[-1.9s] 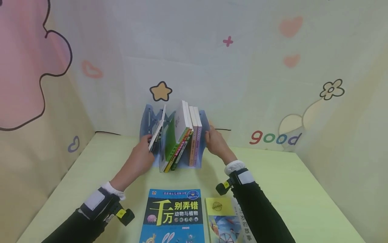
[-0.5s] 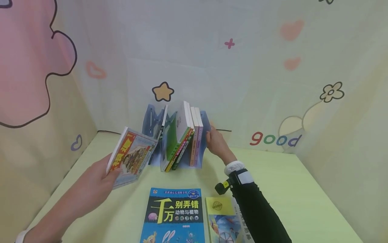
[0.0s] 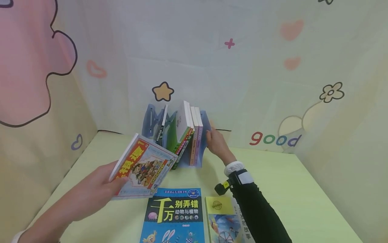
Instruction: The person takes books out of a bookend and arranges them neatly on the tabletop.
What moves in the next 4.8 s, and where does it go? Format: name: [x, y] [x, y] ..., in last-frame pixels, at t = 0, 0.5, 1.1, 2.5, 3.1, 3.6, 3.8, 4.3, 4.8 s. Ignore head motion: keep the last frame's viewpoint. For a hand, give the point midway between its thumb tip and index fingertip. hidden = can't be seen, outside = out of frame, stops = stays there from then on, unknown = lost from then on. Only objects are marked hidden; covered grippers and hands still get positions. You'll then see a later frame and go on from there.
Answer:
pale blue book with red title banner: [143, 168] [159, 177] [171, 181] [179, 193] [180, 193] [176, 187] [173, 185] [161, 187] [153, 190]
left hand: [141, 167] [156, 171] [166, 168] [174, 169] [165, 157] [156, 163] [153, 163] [152, 171] [146, 171]
right hand: [207, 131] [206, 132] [215, 136] [188, 178] [189, 179] [188, 170] [186, 168] [180, 171] [173, 178]

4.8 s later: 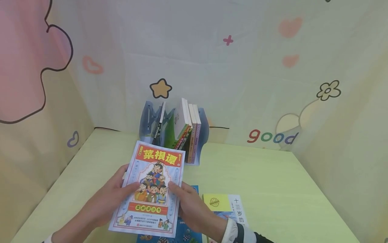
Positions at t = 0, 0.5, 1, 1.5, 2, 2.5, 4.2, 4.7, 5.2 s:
pale blue book with red title banner: [150, 187] [144, 187] [126, 188] [117, 191] [109, 199] [106, 205] hidden [106, 213] [115, 205]
left hand: [144, 168] [136, 169] [122, 170] [110, 173] [103, 180] [103, 189] unknown
right hand: [171, 175] [167, 176] [184, 161] [215, 128] [215, 120] [208, 120] [204, 124] stops

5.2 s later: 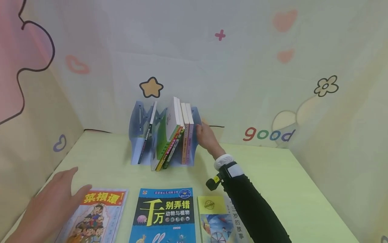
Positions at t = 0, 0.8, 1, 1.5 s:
left hand: [94, 174] [150, 112] [158, 106] [164, 112]

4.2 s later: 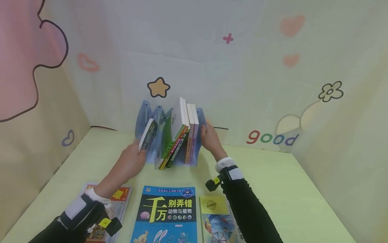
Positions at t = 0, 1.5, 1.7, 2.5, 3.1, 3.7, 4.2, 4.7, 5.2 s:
dark Sherlock Holmes book: [148, 136] [127, 159] [118, 164] [110, 179] [115, 183] [122, 184] [126, 181] [131, 181] [142, 188]
left hand: [151, 143] [125, 160] [113, 162] [101, 164] [111, 166] [118, 164] [122, 161] [127, 156] [140, 157]
right hand: [203, 125] [203, 125] [203, 124] [203, 125] [203, 126] [206, 131] [208, 143] [203, 149] [187, 163]

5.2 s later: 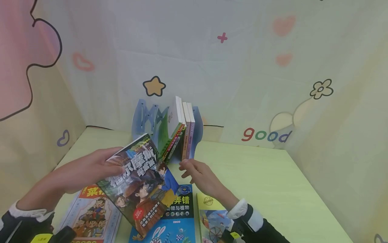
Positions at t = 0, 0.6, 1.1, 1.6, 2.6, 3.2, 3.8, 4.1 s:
dark Sherlock Holmes book: [139, 185] [155, 193] [159, 197] [163, 194] [159, 189] [146, 193] [122, 195] [114, 196]
left hand: [138, 155] [150, 160] [156, 160] [148, 148] [156, 172] [144, 175] [122, 176] [111, 178]
right hand: [184, 160] [172, 178] [172, 183] [178, 181] [174, 181] [168, 188] [184, 172] [193, 161]

